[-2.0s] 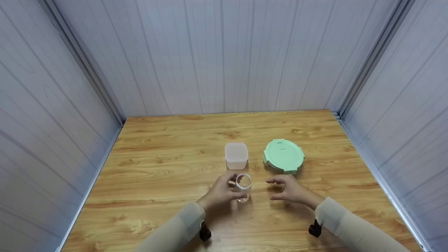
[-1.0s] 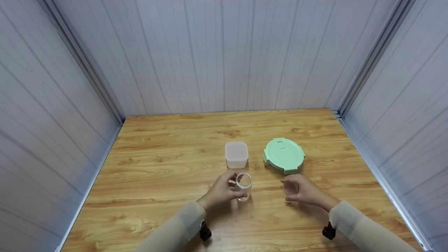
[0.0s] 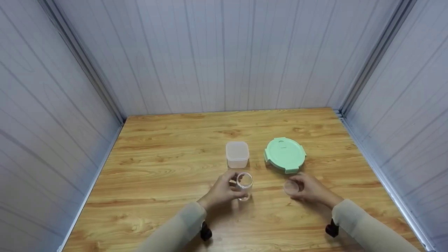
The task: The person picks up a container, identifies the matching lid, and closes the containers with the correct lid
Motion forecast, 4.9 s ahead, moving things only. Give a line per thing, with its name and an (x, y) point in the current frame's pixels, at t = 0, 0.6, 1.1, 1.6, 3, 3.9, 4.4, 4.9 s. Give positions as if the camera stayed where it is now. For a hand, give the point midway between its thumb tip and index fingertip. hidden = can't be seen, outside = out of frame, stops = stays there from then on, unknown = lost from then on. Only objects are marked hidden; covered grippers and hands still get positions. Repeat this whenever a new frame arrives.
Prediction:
small round translucent lid: (291, 187) (285, 188) (281, 183) (278, 178) (262, 171) (250, 175) (246, 177) (245, 178)
right hand: (286, 187) (281, 187) (276, 184) (274, 178) (258, 171) (247, 175) (242, 177) (242, 179)

